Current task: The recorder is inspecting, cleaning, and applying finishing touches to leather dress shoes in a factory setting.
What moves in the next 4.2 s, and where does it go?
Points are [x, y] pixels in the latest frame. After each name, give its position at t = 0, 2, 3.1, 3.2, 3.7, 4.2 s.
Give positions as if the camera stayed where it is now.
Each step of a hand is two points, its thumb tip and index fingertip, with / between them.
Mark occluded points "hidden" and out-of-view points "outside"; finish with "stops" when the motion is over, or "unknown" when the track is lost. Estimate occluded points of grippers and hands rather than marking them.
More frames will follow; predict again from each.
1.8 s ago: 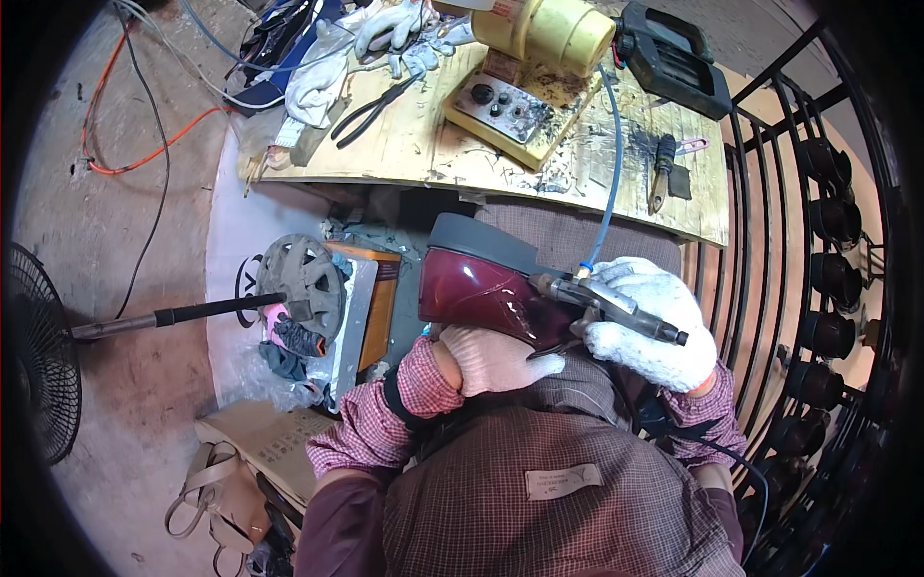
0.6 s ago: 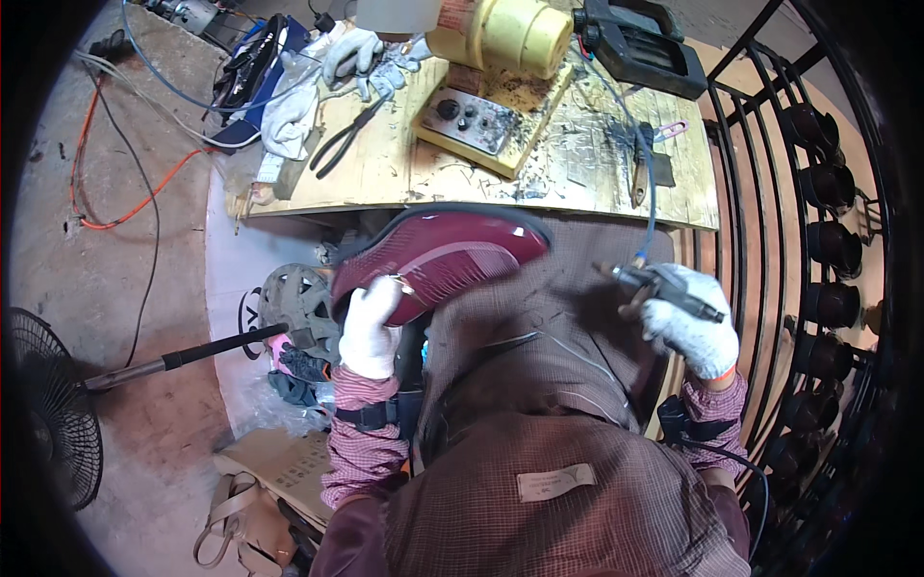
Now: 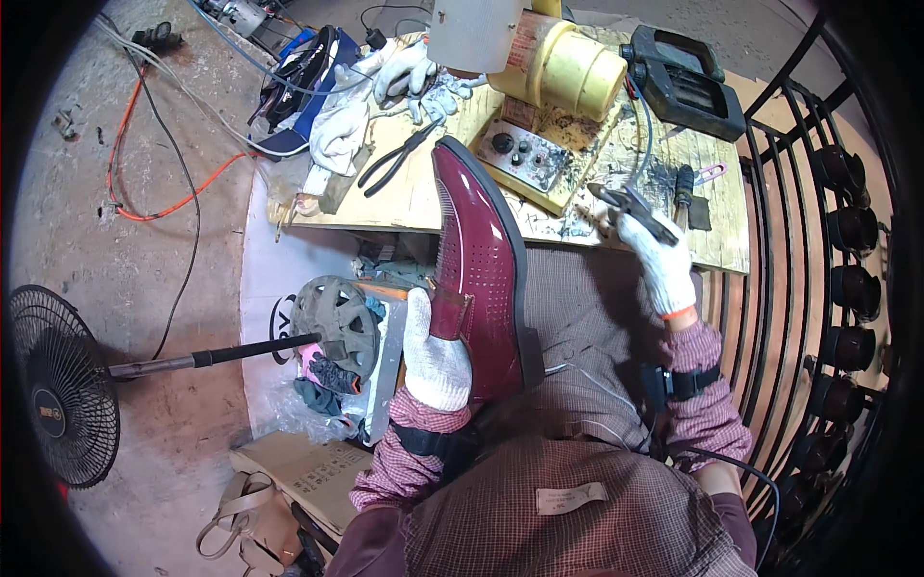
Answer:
burgundy perforated leather loafer: [484, 274] [736, 203] hidden hidden hidden hidden
burgundy leather loafer with metal trim: hidden hidden hidden hidden [497, 228] [442, 148]
metal air tool with blue hose: [635, 212] hidden [636, 174] stops
left hand: [407, 298]/[446, 271] [664, 214]/[692, 204] [606, 290]/[634, 271] [626, 287]/[652, 266] [435, 218]/[491, 201] [387, 145]/[424, 136]
right hand: [624, 219]/[618, 211] [636, 358]/[639, 345] unknown

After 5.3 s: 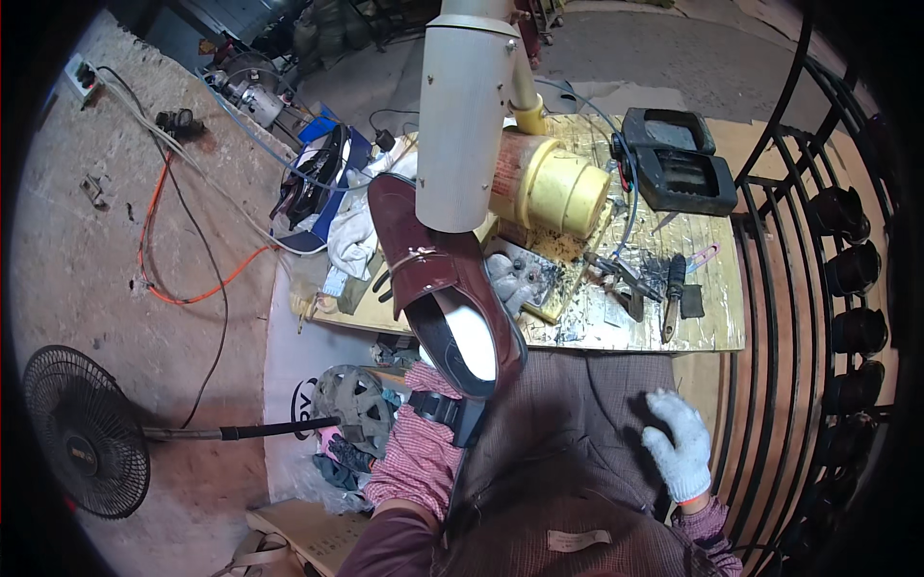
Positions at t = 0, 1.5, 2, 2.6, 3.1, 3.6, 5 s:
burgundy leather loafer with metal trim: [440, 288] [505, 384] [519, 375] [483, 368] [442, 277] [459, 358] [469, 322]
small black-wrapped brush with wooden handle: [673, 294] [585, 433] [569, 427] [694, 301] [641, 279] stops
left hand: [444, 279]/[474, 257] [463, 383]/[519, 367] [467, 387]/[509, 376] [426, 367]/[483, 345] [375, 291]/[425, 253] [398, 364]/[457, 327] [467, 337]/[473, 320]
right hand: [644, 435]/[652, 402] [604, 452]/[601, 434] [589, 443]/[588, 424] [703, 333]/[703, 317] [697, 395]/[707, 360] [566, 464]/[577, 392] [634, 297]/[649, 261]

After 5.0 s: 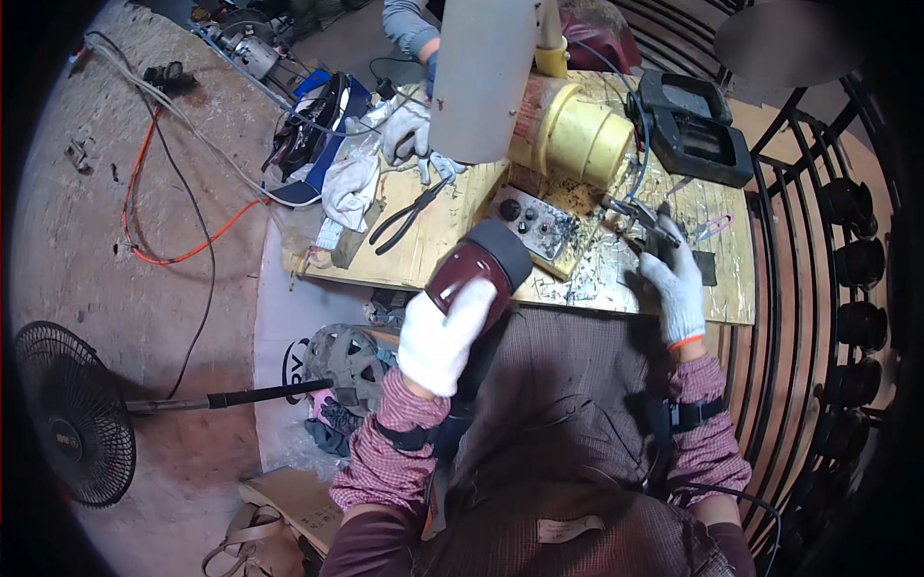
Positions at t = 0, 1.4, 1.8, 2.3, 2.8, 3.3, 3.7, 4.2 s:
burgundy leather loafer with metal trim: [476, 274] [491, 339] [520, 347] [470, 372] [489, 360] [492, 332] [508, 320] [491, 286]
metal air tool with blue hose: [642, 221] [636, 441] [612, 432] [585, 441] [641, 386] [620, 305] [621, 238] [615, 242]
left hand: [476, 291]/[481, 272] [547, 415]/[549, 387] [466, 336]/[499, 329] [381, 318]/[408, 310] [440, 359]/[458, 350] [423, 350]/[455, 332] [440, 346]/[468, 328] [447, 323]/[476, 302]
right hand: [647, 259]/[662, 224] [601, 458]/[601, 439] [585, 440]/[590, 431] [575, 451]/[586, 444] [626, 396]/[634, 369] [606, 318]/[614, 311] [616, 256]/[613, 241] [580, 437]/[563, 408]

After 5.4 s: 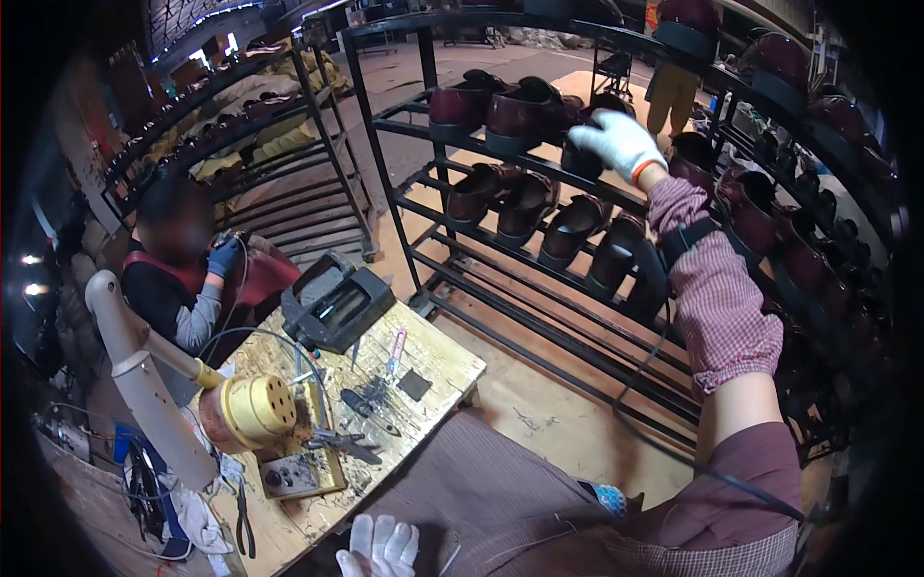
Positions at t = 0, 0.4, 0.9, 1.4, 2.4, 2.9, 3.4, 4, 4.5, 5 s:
burgundy leather loafer with metal trim: [598, 133] [573, 231] [319, 528] [252, 500] [260, 519] [319, 541] [342, 527] [317, 523] [266, 512] [317, 554]
small black-wrapped brush with wooden handle: [368, 411] [368, 411] [368, 411] [368, 411] [372, 406] [394, 529] hidden hidden [375, 400] [375, 400]
left hand: [332, 552]/[364, 516] [379, 529]/[404, 486] [282, 558]/[304, 516] [216, 522]/[232, 497] [254, 525]/[265, 492] [300, 568]/[317, 533] [354, 554]/[335, 549] [348, 544]/[309, 537] [246, 561]/[248, 516] outside/[286, 549]
right hand: [570, 130]/[587, 125] [577, 309]/[570, 279] [460, 530]/[422, 505] [488, 498]/[468, 474] [400, 422]/[373, 387] [418, 521]/[411, 507] [430, 465]/[425, 460] [396, 386]/[372, 367] [521, 438]/[495, 417] outside/[348, 511]

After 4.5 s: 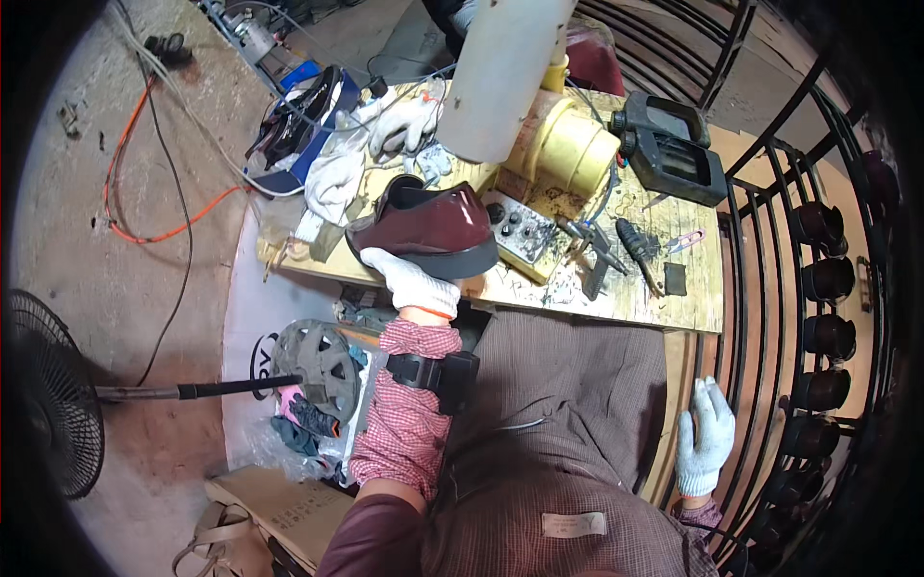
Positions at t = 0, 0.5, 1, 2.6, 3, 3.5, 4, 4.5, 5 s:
burgundy leather loafer with metal trim: [429, 228] [438, 308] [496, 390] [475, 359] [470, 366] [448, 375] [457, 358] [456, 342] [477, 330]
metal air tool with blue hose: [592, 242] [592, 242] [592, 242] [604, 418] [571, 412] [568, 444] [623, 322] [611, 267] [616, 278]
left hand: [354, 251]/[403, 214] [368, 319]/[409, 276] [479, 381]/[504, 365] [514, 395]/[506, 357] [405, 309]/[432, 302] [360, 330]/[390, 325] [408, 374]/[428, 356] [404, 357]/[417, 341] [421, 340]/[448, 320]
right hand: [688, 413]/[702, 381] [508, 419]/[549, 319] [521, 433]/[519, 327] [569, 440]/[578, 421] [547, 434]/[551, 420] [553, 459]/[563, 452] [605, 339]/[612, 313] [603, 277]/[594, 270] [609, 292]/[597, 286]

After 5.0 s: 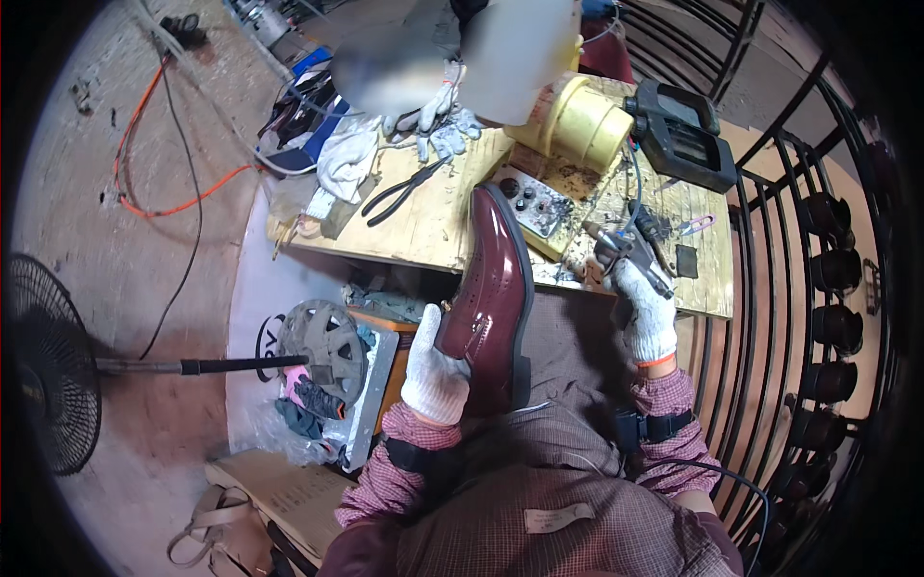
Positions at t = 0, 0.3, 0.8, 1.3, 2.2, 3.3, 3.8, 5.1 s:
burgundy leather loafer with metal trim: [491, 303] [538, 316] [551, 312] [536, 317] [526, 321] [465, 293] [476, 303] hidden
metal air tool with blue hose: [630, 255] [639, 283] [672, 280] [667, 281] [633, 354] [574, 410] [608, 225] [664, 266]
left hand: [434, 312]/[461, 294] [458, 319]/[481, 312] [493, 357]/[490, 330] [494, 350]/[502, 327] [495, 322]/[516, 309] [377, 272]/[431, 246] [406, 302]/[460, 275] [566, 383]/[588, 337]
right hand: [623, 268]/[610, 263] [610, 288]/[606, 269] [634, 298]/[621, 273] [623, 310]/[613, 304] [589, 363]/[607, 371] [572, 419]/[582, 405] [621, 252]/[614, 243] unknown

